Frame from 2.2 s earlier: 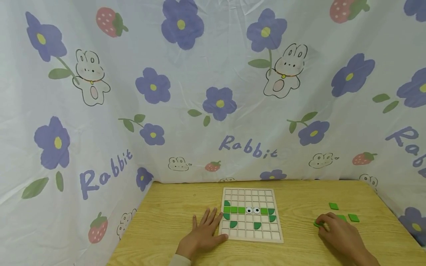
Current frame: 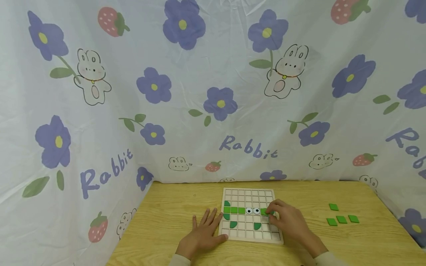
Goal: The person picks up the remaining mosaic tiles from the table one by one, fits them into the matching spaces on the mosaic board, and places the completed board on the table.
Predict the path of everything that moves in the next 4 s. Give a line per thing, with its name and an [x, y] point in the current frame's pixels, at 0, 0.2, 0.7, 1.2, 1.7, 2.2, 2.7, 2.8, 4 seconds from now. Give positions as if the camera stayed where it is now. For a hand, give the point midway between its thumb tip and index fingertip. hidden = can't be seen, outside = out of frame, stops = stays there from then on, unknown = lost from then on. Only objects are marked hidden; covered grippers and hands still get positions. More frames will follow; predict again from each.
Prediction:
light green square tile: [266, 212] [259, 211] [246, 214] [239, 215] [234, 216] stops
right hand: [260, 214] [254, 214] [241, 215] [234, 216] [229, 217] [227, 218] [227, 218] [227, 217] [232, 215]

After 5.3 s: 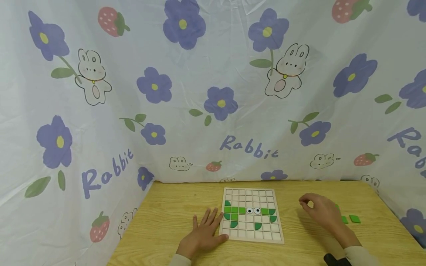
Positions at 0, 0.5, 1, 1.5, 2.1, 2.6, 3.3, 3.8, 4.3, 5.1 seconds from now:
light green square tile: [337, 207] [337, 207] [337, 207] [335, 207] [334, 206] [334, 207] [333, 208] [328, 206] [322, 204] [305, 202]
right hand: [291, 202] [310, 201] [323, 200] [321, 205] [322, 206] [323, 206] [322, 207] [317, 204] [311, 203] [296, 204]

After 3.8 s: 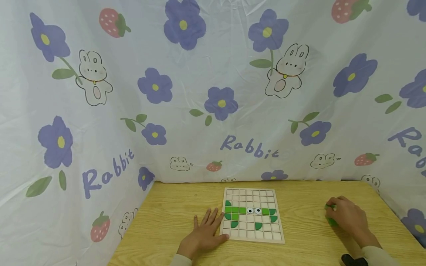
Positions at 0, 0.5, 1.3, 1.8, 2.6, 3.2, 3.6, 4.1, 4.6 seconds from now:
light green square tile: [329, 206] [322, 204] [305, 202] [295, 203] [272, 204] [259, 206] [252, 209] [246, 212] [243, 216]
right hand: [318, 204] [312, 203] [297, 204] [287, 205] [266, 207] [253, 209] [247, 210] [240, 214] [236, 216]

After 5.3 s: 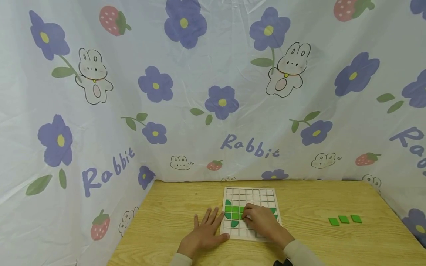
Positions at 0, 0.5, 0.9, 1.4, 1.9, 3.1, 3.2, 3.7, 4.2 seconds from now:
right hand: [236, 217] [236, 218] [238, 217] [246, 214] [266, 209] [312, 212] [315, 212] [322, 215] [323, 220]

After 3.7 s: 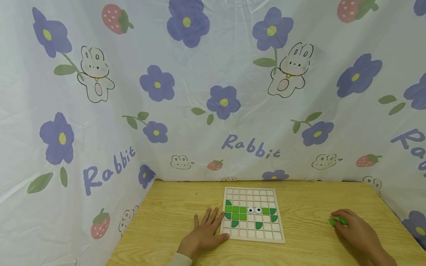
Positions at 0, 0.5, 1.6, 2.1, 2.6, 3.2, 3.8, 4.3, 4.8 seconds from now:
light green square tile: [334, 222] [335, 222] [333, 221] [330, 221] [321, 218] [306, 211] [290, 205] [278, 204] [267, 207]
right hand: [323, 216] [324, 221] [324, 222] [322, 221] [313, 219] [297, 213] [282, 207] [271, 207] [262, 210]

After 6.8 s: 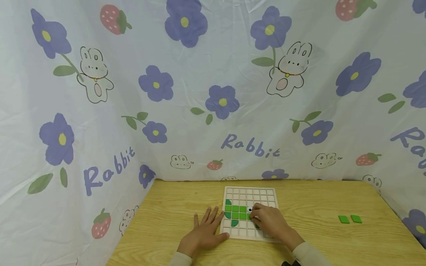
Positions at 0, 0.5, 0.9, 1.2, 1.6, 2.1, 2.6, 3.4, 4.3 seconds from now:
right hand: [244, 217] [244, 217] [247, 216] [252, 215] [273, 211] [303, 209] [326, 209] [332, 218] [332, 218]

